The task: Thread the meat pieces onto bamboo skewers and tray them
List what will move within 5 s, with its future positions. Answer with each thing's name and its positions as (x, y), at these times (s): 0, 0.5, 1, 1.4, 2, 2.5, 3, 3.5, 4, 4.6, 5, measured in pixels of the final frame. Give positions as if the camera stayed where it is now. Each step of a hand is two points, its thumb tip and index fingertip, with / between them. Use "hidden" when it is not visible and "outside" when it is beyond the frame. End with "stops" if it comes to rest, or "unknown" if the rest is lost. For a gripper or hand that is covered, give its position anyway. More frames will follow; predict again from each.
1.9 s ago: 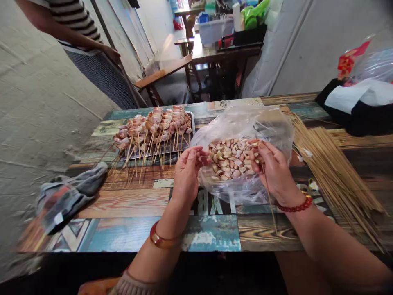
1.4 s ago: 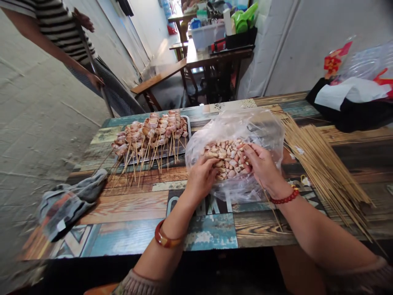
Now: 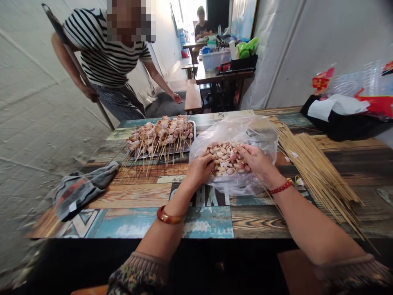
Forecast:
bamboo skewer: (260, 181) (252, 183) (253, 184) (255, 187) (249, 191) (249, 195) (250, 195) stops
raw meat piece: (211, 157) (211, 156) (213, 155) (215, 154) (218, 155) (217, 156) (218, 155) (218, 155) (217, 154) (219, 157) (221, 158)
right hand: (235, 147)/(235, 153) (226, 161)/(228, 167) (226, 160)/(228, 165) (234, 149)/(231, 155) (232, 151)/(228, 155) (224, 164)/(220, 162) (224, 165)/(219, 161) (225, 165)/(220, 158) (225, 164)/(218, 152) (225, 164)/(220, 155) (226, 162)/(224, 157)

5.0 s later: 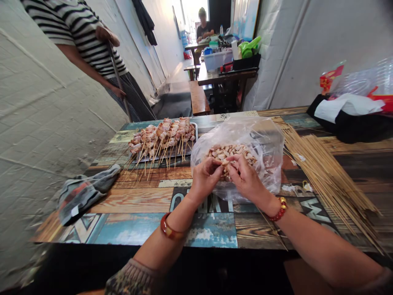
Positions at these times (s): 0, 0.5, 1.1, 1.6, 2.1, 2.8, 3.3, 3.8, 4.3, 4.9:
bamboo skewer: (255, 206) (239, 201) (237, 194) (238, 194) (233, 186) (231, 186) (233, 190) (226, 186) (231, 189) (234, 189)
raw meat piece: (224, 162) (222, 161) (219, 159) (222, 163) (218, 166) (217, 169) (218, 168) (213, 172) (216, 169) (220, 166)
left hand: (226, 166)/(223, 167) (222, 162)/(225, 161) (218, 158)/(224, 159) (223, 162)/(233, 165) (213, 154)/(218, 155) (203, 151)/(211, 151) (213, 156)/(217, 159) (201, 151)/(206, 153) (206, 152)/(210, 155) (218, 159)/(221, 158)
right hand: (229, 167)/(227, 161) (221, 177)/(220, 152) (223, 171)/(221, 179) (224, 172)/(224, 182) (222, 173)/(219, 181) (220, 174)/(219, 184) (220, 174)/(220, 184) (219, 177)/(218, 187) (218, 175)/(218, 186) (221, 172)/(219, 181)

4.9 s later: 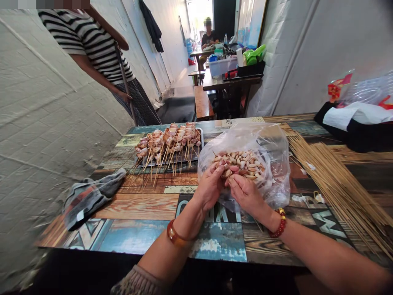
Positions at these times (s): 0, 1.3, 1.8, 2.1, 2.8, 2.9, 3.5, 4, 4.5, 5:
bamboo skewer: (243, 197) (246, 191) (231, 190) (231, 189) (248, 193) (254, 198) (279, 190) (278, 192) (274, 188) (280, 185)
raw meat piece: (228, 173) hidden (223, 176) (224, 177) (232, 166) (233, 164) (257, 154) (248, 158) (255, 152) (267, 147)
left hand: (227, 165)/(230, 164) (234, 168)/(237, 165) (221, 160)/(220, 163) (222, 161)/(220, 164) (234, 167)/(233, 170) (232, 166)/(233, 168) (231, 174)/(234, 171) (222, 169)/(227, 167) (236, 172)/(241, 165) (236, 159)/(233, 161)
right hand: (230, 179)/(227, 188) (231, 173)/(232, 186) (225, 185)/(228, 198) (224, 185)/(228, 197) (233, 175)/(229, 162) (237, 170)/(231, 160) (255, 153)/(251, 153) (247, 161)/(244, 160) (254, 152)/(250, 152) (264, 146)/(261, 147)

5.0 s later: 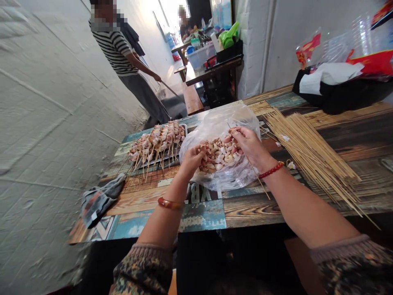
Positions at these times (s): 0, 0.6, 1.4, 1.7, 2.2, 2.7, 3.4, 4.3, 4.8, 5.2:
bamboo skewer: (249, 162) (248, 163) (245, 168) (243, 169) (249, 163) (249, 161) (245, 166) (236, 174) (232, 175) (232, 178)
raw meat piece: (233, 131) (231, 133) (223, 139) (220, 140) (232, 131) (232, 131) (224, 138) (215, 145) (210, 155) (210, 157)
raw meat piece: hidden hidden hidden hidden hidden hidden (210, 147) (203, 151) stops
left hand: (210, 148)/(210, 150) (208, 150)/(210, 149) (205, 149)/(206, 146) (205, 153)/(205, 149) (209, 152)/(211, 148) (225, 150)/(230, 148) (211, 152)/(209, 147) (205, 153)/(205, 151) (200, 151)/(200, 148) (201, 152)/(200, 150)
right hand: (230, 131)/(229, 132) (227, 134)/(226, 135) (219, 139)/(219, 140) (217, 143)/(217, 143) (228, 132)/(229, 132) (228, 131)/(227, 132) (220, 139)/(220, 140) (212, 148)/(210, 146) (209, 159)/(205, 151) (210, 161)/(206, 149)

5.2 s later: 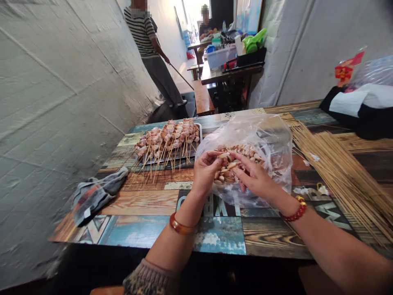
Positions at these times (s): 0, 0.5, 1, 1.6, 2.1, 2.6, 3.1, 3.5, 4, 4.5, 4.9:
bamboo skewer: (258, 193) (259, 191) (258, 191) (257, 192) (259, 198) (261, 199) (254, 192) (249, 187) (244, 182) (245, 181) (241, 183)
raw meat piece: (232, 165) (232, 166) (233, 166) (233, 165) (234, 165) (234, 167) hidden hidden hidden hidden (228, 174)
raw meat piece: (223, 156) (225, 156) (225, 156) (226, 155) (226, 156) (228, 158) (231, 158) (224, 165) (225, 163) (230, 163) (226, 167)
left hand: (226, 158)/(222, 155) (226, 158)/(222, 156) (225, 158)/(221, 157) (228, 159)/(224, 159) (229, 160)/(224, 159) (230, 162)/(228, 162) (234, 161)/(235, 161) (219, 154)/(220, 155) (225, 155)/(228, 157) (235, 160)/(240, 166) (222, 154)/(227, 156)

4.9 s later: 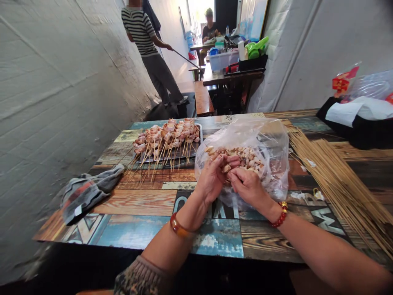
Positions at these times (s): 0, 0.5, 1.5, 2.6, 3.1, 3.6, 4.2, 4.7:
left hand: (224, 155)/(228, 158) (221, 154)/(229, 155) (215, 153)/(218, 154) (210, 150)/(216, 151) (211, 150)/(213, 151) (211, 149)/(214, 153) (213, 150)/(215, 151) (225, 156)/(222, 152)
right hand: (229, 174)/(233, 187) (230, 173)/(231, 184) (230, 176)/(234, 188) (230, 176)/(234, 187) (230, 176)/(233, 188) (231, 176)/(234, 188) (231, 176)/(235, 187) (233, 169)/(228, 155)

